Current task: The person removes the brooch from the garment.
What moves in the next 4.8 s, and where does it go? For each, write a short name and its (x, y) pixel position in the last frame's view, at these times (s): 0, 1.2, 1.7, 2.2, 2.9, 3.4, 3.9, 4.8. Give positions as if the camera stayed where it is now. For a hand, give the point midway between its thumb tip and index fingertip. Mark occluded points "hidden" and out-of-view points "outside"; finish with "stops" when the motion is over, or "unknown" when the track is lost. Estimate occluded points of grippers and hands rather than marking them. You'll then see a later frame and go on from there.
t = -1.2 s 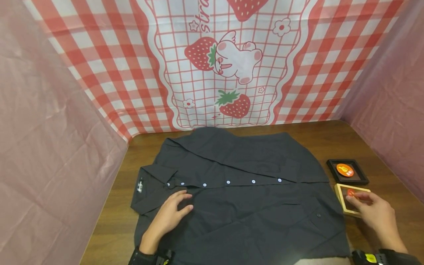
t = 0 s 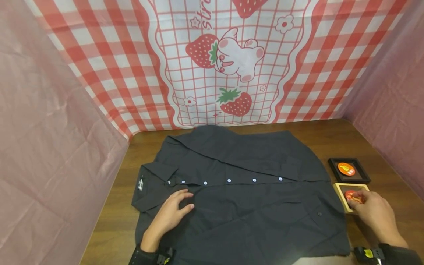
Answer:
right hand: (355, 197) (354, 193) (354, 193) (351, 196) (349, 191) (344, 185) (337, 177) (327, 168)

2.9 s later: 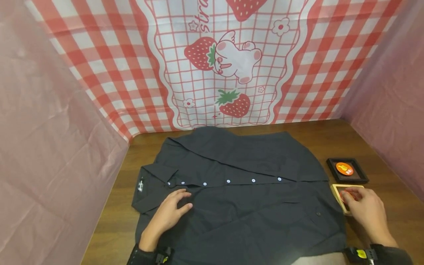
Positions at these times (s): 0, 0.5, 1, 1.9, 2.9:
left hand: (196, 199) (196, 195) (194, 189) (189, 176) unknown
right hand: (347, 190) (342, 184) (335, 176) (325, 167) unknown

